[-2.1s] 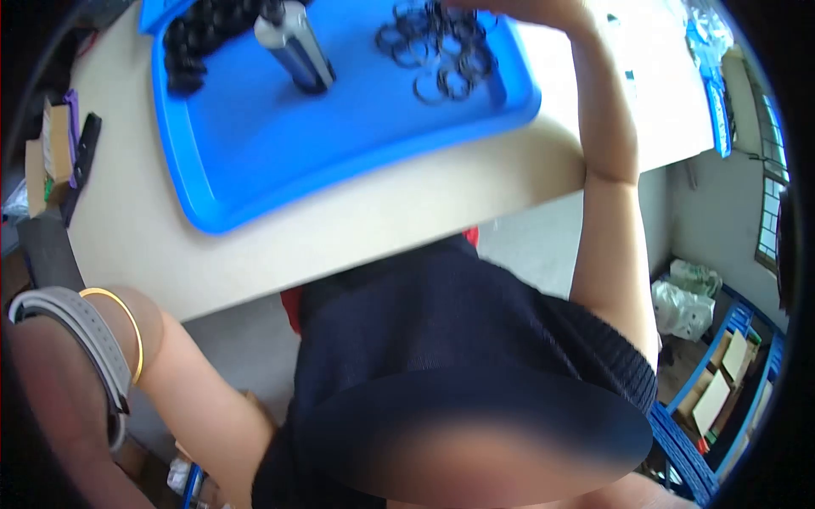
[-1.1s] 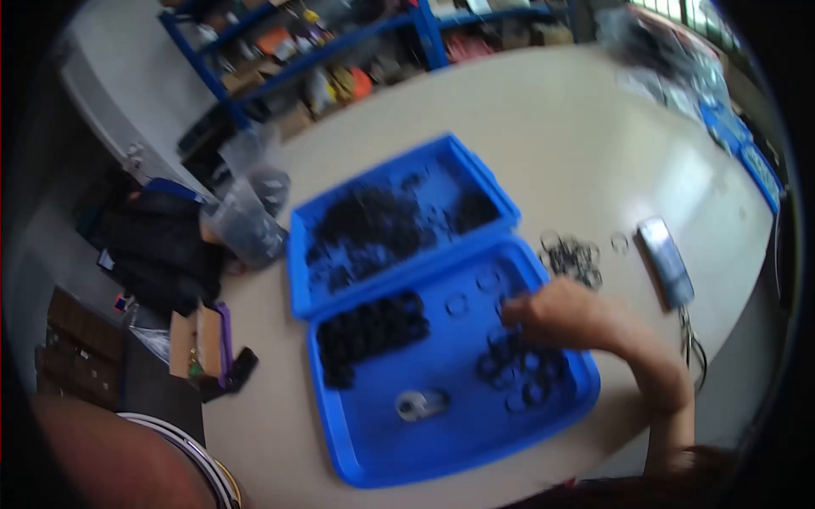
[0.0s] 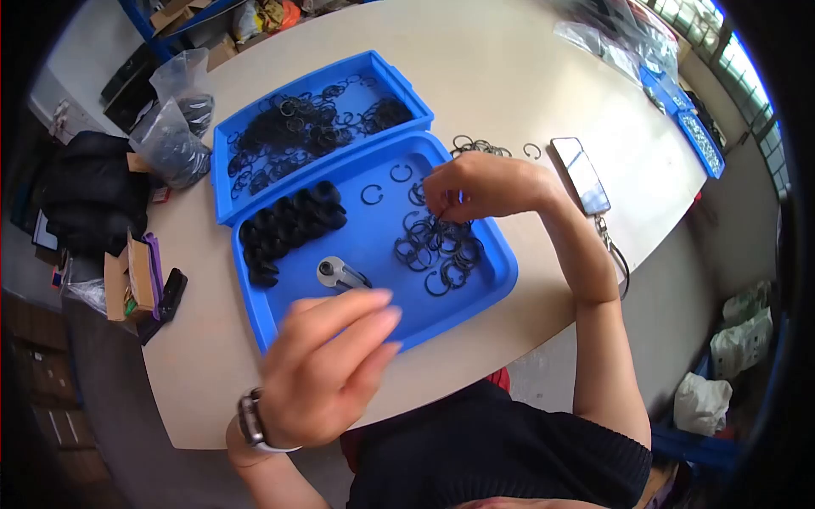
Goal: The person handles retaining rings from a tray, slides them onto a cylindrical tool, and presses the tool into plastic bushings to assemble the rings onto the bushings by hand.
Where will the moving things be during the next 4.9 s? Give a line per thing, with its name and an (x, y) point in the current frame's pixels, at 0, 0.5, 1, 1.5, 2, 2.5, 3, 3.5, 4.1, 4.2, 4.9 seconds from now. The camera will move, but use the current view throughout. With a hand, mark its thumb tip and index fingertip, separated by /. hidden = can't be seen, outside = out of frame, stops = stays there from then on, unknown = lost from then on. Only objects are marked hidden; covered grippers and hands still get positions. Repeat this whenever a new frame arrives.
black retaining ring: hidden hidden hidden hidden hidden hidden (396, 299) (385, 300) (388, 296) (391, 297) (376, 293)
small bunch of black retaining rings: hidden hidden hidden hidden hidden hidden (412, 300) (411, 295) (409, 279) (408, 283) (396, 292)
left hand: (388, 342)/(392, 311) (419, 288)/(406, 285) (420, 291)/(412, 303) (398, 310)/(383, 318) (397, 313)/(379, 318) (389, 295)/(383, 316) (388, 290)/(384, 309) (379, 291)/(371, 306) (388, 322)/(392, 294) (389, 325)/(393, 299) (383, 315)/(377, 276)
right hand: (448, 217)/(443, 211) (440, 252)/(430, 244) (446, 277)/(442, 273) (442, 257)/(433, 251) (432, 270)/(417, 269) (428, 287)/(415, 291) (417, 306)/(396, 300) (412, 300)/(413, 300) (403, 278)/(408, 284) (402, 279)/(405, 282) (398, 294)/(399, 294)

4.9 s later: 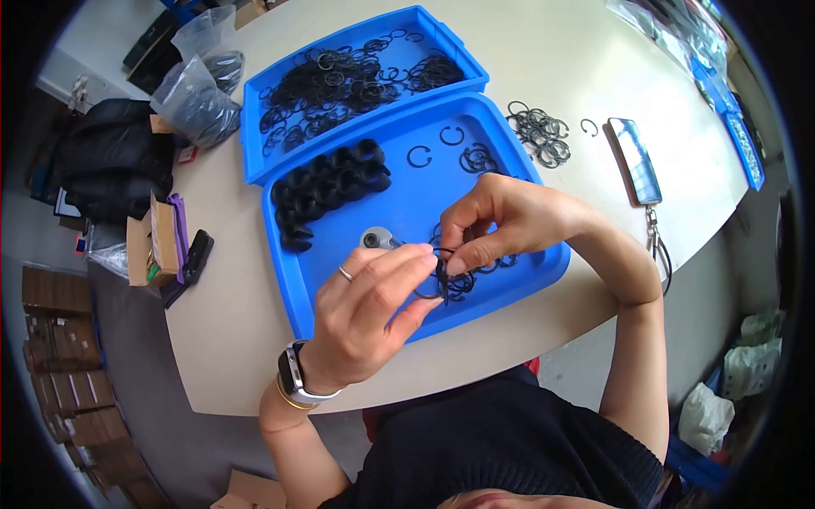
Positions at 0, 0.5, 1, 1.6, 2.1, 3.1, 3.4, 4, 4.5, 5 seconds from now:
black retaining ring: (427, 274) (376, 244) (375, 245) (376, 244) hidden hidden hidden hidden hidden hidden
black retaining ring: hidden hidden hidden hidden hidden (433, 302) (432, 298) (433, 283) (388, 265) (376, 243)
small bunch of black retaining rings: (448, 272) (451, 246) (451, 247) (449, 246) (451, 246) (449, 234) (454, 249) (452, 266) (448, 245) (445, 242)
left hand: (431, 297)/(433, 257) (382, 267)/(360, 201) (385, 268)/(361, 199) (382, 268)/(361, 201) (375, 273)/(348, 205) (417, 296)/(419, 308) (420, 301)/(420, 306) (425, 300)/(430, 276) (393, 286)/(376, 233) (382, 263)/(361, 205)
right hand: (451, 276)/(451, 275) (454, 255)/(452, 248) (456, 257)/(452, 247) (456, 257)/(450, 247) (456, 255)/(448, 243) (452, 234)/(447, 239) (454, 249)/(455, 253) (451, 274)/(455, 273) (447, 256)/(450, 252) (449, 251)/(450, 245)

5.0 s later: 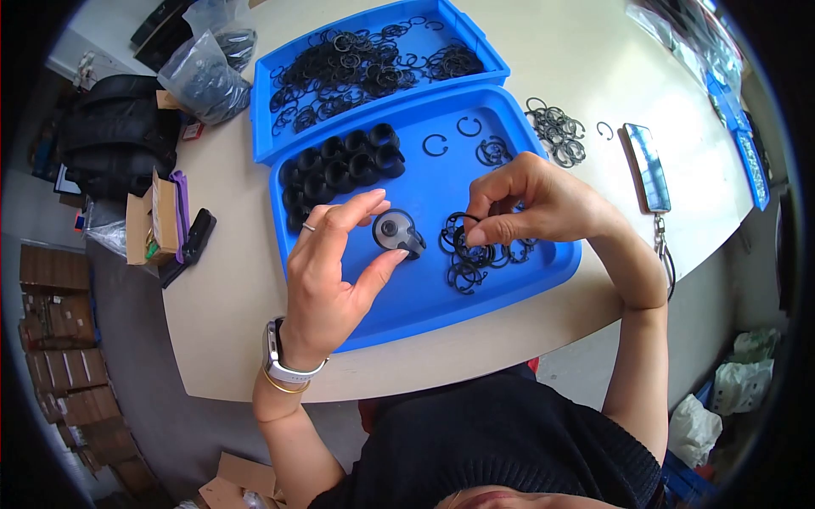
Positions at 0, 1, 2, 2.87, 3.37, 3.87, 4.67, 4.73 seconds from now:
black retaining ring: hidden (459, 240) (443, 270) (396, 233) (394, 231) (393, 232) hidden hidden
small bunch of black retaining rings: (465, 234) (459, 246) (459, 267) (459, 251) stops
left hand: (397, 251)/(382, 190) (407, 281)/(399, 249) (423, 285)/(429, 268) (400, 257)/(388, 213) (400, 256)/(382, 205) (397, 257)/(382, 201) (393, 264)/(373, 212) (394, 270)/(377, 223)
right hand: (470, 244)/(468, 238) (470, 250)/(454, 244) (459, 262)/(458, 266) (461, 247)/(458, 250) (461, 249)/(456, 250) (463, 250)/(455, 250) (467, 255)/(458, 245) (466, 255)/(457, 242)

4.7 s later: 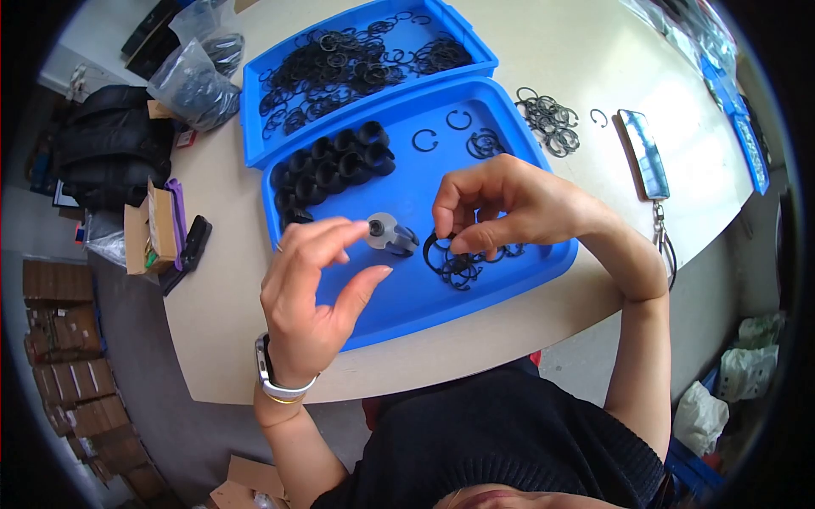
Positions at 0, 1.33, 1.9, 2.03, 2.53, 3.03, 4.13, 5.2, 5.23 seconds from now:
black retaining ring: hidden (417, 269) (415, 272) (419, 275) (419, 278) (378, 234) hidden hidden hidden
black retaining ring: hidden (441, 250) (445, 229) (446, 241) (440, 272) (442, 253) (436, 252) (436, 297) (437, 297)
left hand: (382, 270)/(361, 224) (401, 281)/(395, 242) (394, 280)/(402, 248) (397, 280)/(409, 247) (422, 302)/(415, 245) (379, 261)/(365, 210) (388, 276)/(373, 242) (403, 296)/(414, 284) (403, 298)/(414, 285)
right hand: (455, 253)/(445, 239) (459, 246)/(433, 221) (461, 228)/(445, 225) (452, 240)/(437, 241) (441, 265)/(439, 265) (448, 245)/(438, 246) (450, 256)/(433, 240) (440, 268)/(434, 274) (441, 267)/(437, 276)

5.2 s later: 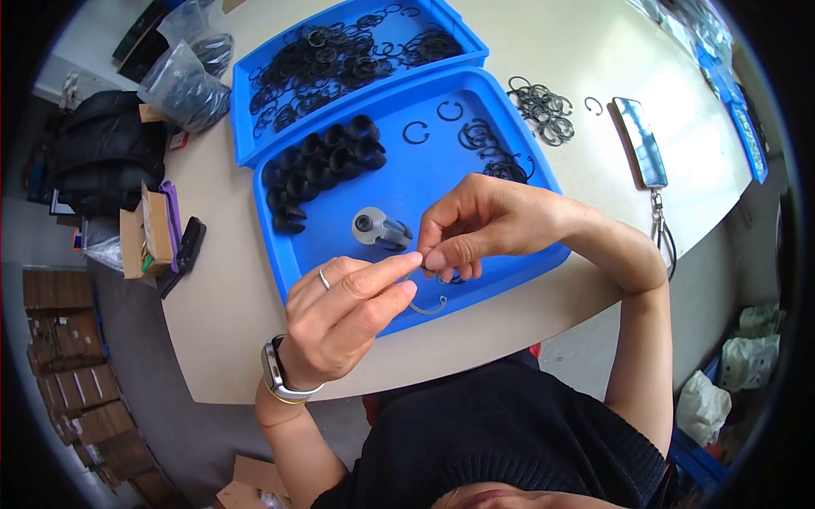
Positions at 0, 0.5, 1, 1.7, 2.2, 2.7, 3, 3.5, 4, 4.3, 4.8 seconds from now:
black retaining ring: (428, 293) (421, 280) (365, 250) (366, 228) (367, 226) (369, 226) (368, 225) (369, 225) hidden hidden hidden
left hand: (394, 294)/(404, 281) (428, 307)/(409, 256) (373, 273)/(347, 217) (371, 252)/(350, 188) (375, 253)/(353, 187) (375, 252)/(356, 188) (371, 249)/(356, 188) (371, 249)/(356, 187) (374, 258)/(340, 186) (360, 262)/(327, 209) (359, 262)/(329, 217)
right hand: (431, 261)/(428, 271) (430, 258)/(433, 262) (445, 215)/(435, 198) (471, 266)/(444, 240) (470, 250)/(468, 235) (475, 240)/(474, 232) (476, 237)/(473, 231) (477, 232)/(464, 228) (486, 232)/(476, 225) (488, 212)/(479, 206) (490, 154)/(489, 152)

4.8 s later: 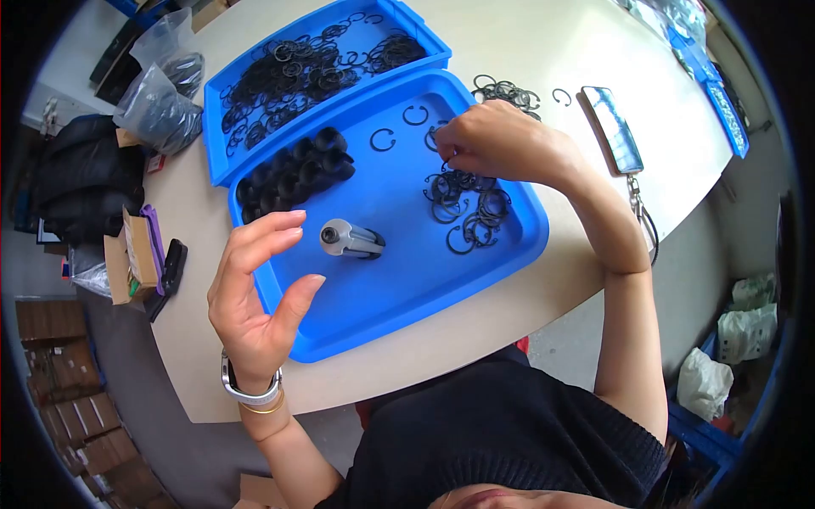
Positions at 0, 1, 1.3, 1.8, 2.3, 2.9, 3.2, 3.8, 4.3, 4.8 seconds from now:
black retaining ring: hidden hidden hidden hidden hidden hidden hidden (455, 245) (449, 279) (462, 243)
left hand: (326, 273)/(293, 232) (332, 283)/(306, 257) (342, 293)/(318, 271) (407, 328)/(408, 293) (413, 332)/(412, 292) (414, 333)/(413, 292) (415, 331)/(412, 291) (412, 324)/(413, 280) (446, 305)/(445, 267) (453, 270)/(450, 265)
right hand: (455, 155)/(455, 153) (457, 154)/(444, 144) (457, 165)/(443, 153) (460, 220)/(440, 211) (459, 192)/(453, 191) (461, 212)/(455, 207) (460, 227)/(451, 222) (464, 254)/(448, 246) (465, 284)/(442, 280) (469, 246)/(448, 241)

